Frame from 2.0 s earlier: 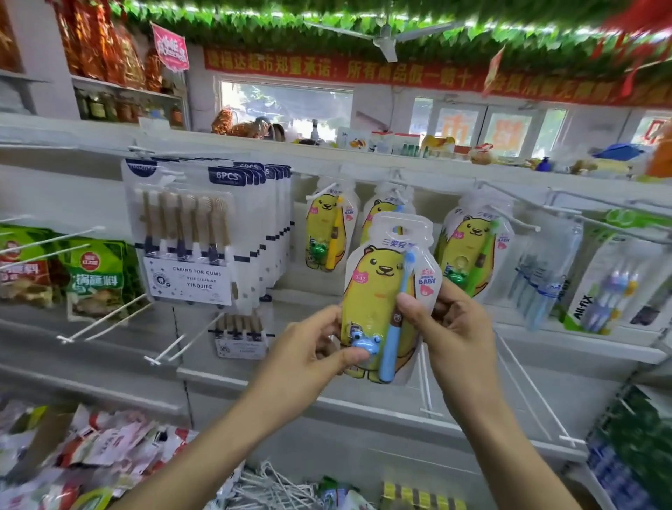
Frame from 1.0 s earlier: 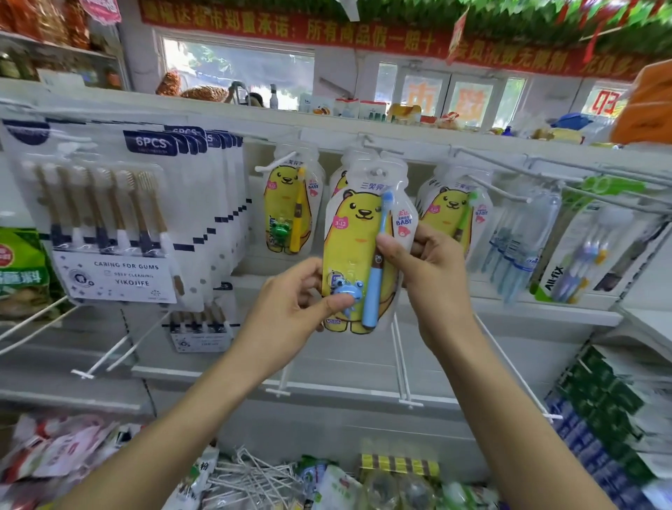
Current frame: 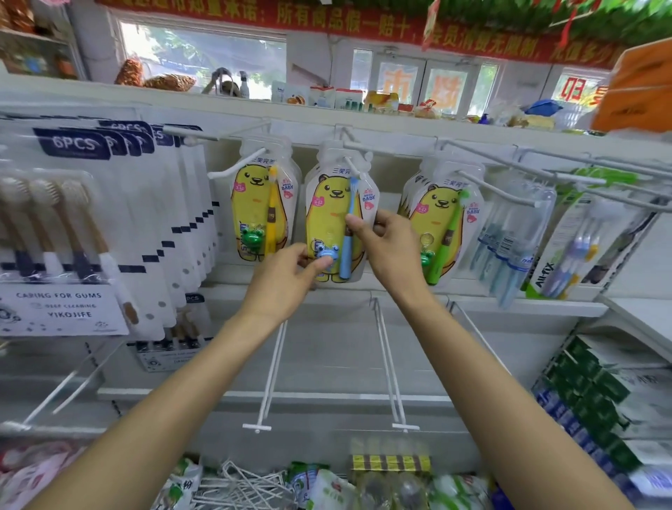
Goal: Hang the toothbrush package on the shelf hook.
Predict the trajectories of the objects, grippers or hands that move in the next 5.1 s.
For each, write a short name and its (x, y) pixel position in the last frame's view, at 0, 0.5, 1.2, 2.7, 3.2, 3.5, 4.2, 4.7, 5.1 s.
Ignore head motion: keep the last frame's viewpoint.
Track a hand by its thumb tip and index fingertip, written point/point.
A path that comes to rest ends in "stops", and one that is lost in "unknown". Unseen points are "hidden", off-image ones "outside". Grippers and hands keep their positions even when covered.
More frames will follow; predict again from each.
left hand: (332, 256)/(324, 261) (333, 329)/(336, 305) (620, 481)/(613, 413) outside outside outside outside outside outside
right hand: (350, 216)/(350, 219) (397, 321)/(399, 298) outside outside outside outside outside outside outside

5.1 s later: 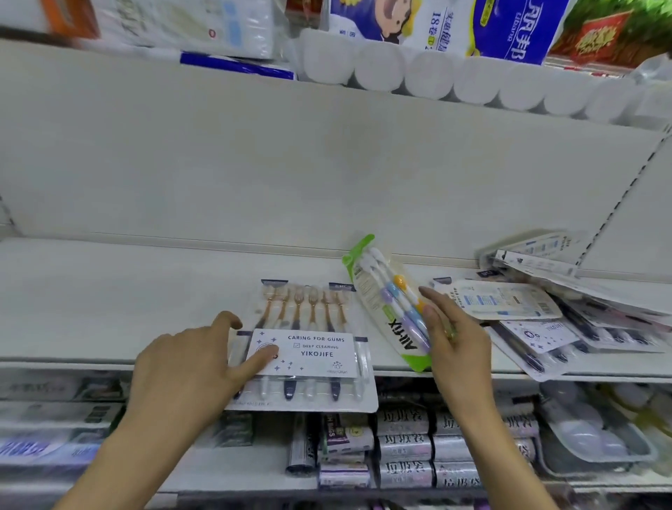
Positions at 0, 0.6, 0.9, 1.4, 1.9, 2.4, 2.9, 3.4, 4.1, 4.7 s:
YIKOJIFE six-toothbrush pack: (304, 345) (280, 353) (247, 355) outside outside outside outside outside outside outside
green All-fix three-toothbrush pack: (391, 303) (366, 325) (338, 342) (23, 405) hidden hidden outside outside outside outside
left hand: (281, 343)/(247, 311) (255, 411)/(208, 342) (207, 413)/(187, 362) outside unknown
right hand: (427, 308)/(420, 291) (372, 356)/(403, 303) (339, 358)/(349, 335) (73, 405)/(97, 378) outside outside outside outside outside outside

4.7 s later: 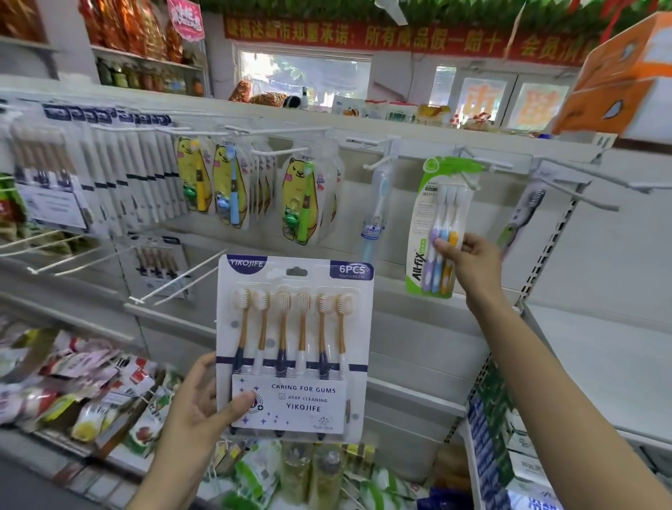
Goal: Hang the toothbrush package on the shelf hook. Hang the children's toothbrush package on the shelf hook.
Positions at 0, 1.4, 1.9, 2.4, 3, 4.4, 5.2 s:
YIKOJIFE six-toothbrush pack: (294, 347) (67, 383) (12, 383) (45, 357) (73, 328) (112, 305) (150, 288)
green All-fix three-toothbrush pack: (441, 228) (411, 235) stops
left hand: (263, 401)/(240, 359) outside outside outside (21, 346)/(14, 321) (69, 314)/(74, 301) (121, 282)/(111, 282)
right hand: (436, 241)/(438, 240) (30, 353)/(42, 321) outside/(0, 334) (33, 329)/(40, 313) (60, 308)/(65, 296) (92, 282)/(114, 276) (138, 261)/(160, 269)

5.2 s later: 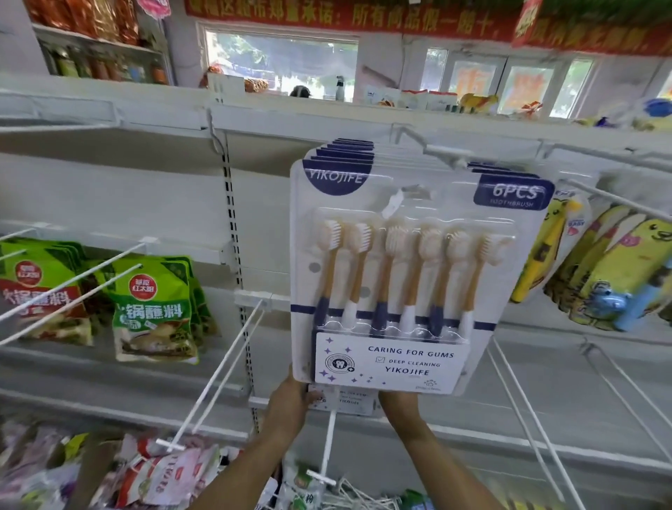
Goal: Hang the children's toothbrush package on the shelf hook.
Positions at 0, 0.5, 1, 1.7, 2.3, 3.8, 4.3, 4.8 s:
YIKOJIFE six-toothbrush pack: (341, 393) (342, 391) (351, 371) (351, 371) hidden hidden hidden hidden
left hand: (308, 394)/(304, 402) (302, 404)/(289, 387) (374, 503)/(379, 468) outside unknown
right hand: (370, 374)/(376, 371) (376, 381)/(378, 376) outside/(458, 487) outside unknown

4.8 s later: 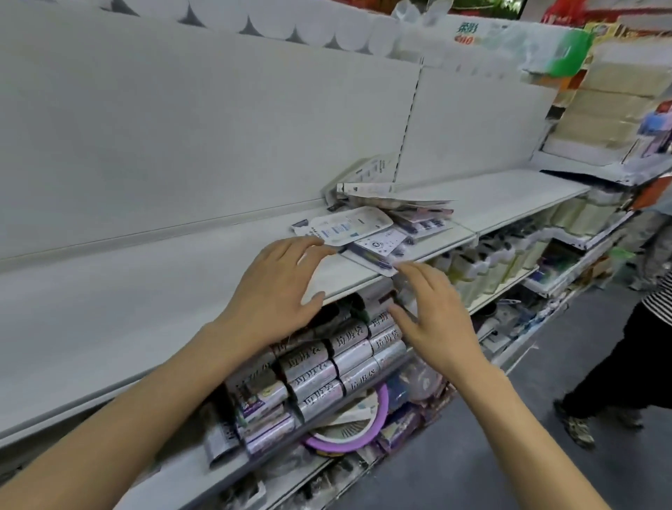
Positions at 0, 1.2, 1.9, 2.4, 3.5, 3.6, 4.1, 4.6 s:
yellow bear children's pack with blue toothbrush: (344, 225) (362, 221) (358, 183) (199, 284) hidden hidden hidden hidden
YIKOJIFE six-toothbrush pack: (394, 197) (384, 186) (387, 149) (256, 185) hidden hidden hidden hidden
left hand: (320, 295)/(329, 252) (355, 226)/(354, 221) (348, 186)/(354, 193) (172, 302)/(175, 305) unknown
right hand: (390, 306)/(397, 266) (421, 195)/(400, 180) (416, 161)/(423, 155) (294, 196)/(306, 184) unknown

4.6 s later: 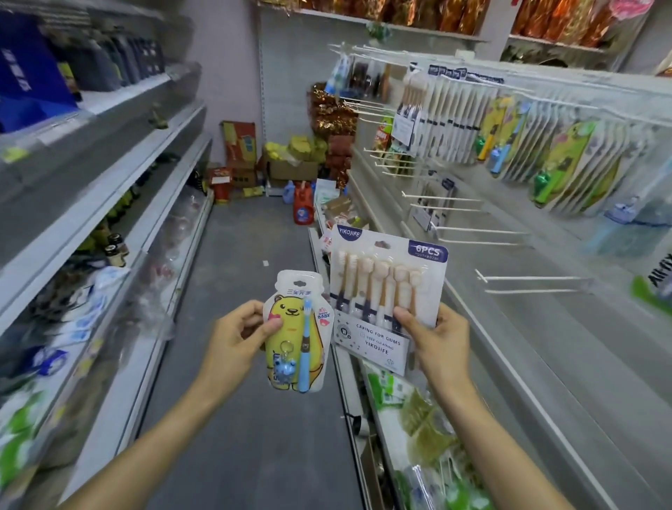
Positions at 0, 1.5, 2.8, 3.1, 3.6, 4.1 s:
yellow bear children's pack with blue toothbrush: (296, 332) (297, 192) (340, 186) (340, 178) (343, 178) (348, 179)
YIKOJIFE six-toothbrush pack: (382, 301) (351, 202) (372, 184) (388, 187) (412, 190) (413, 191)
left hand: (281, 321)/(281, 325) (293, 182)/(293, 188) (337, 181)/(341, 177) (338, 172)/(343, 169) (339, 174)/(344, 169) (347, 176)/(352, 171)
right hand: (397, 311)/(400, 302) (357, 209)/(360, 206) (377, 194)/(384, 189) (392, 197)/(402, 192) (424, 199)/(427, 192) (411, 206)/(423, 207)

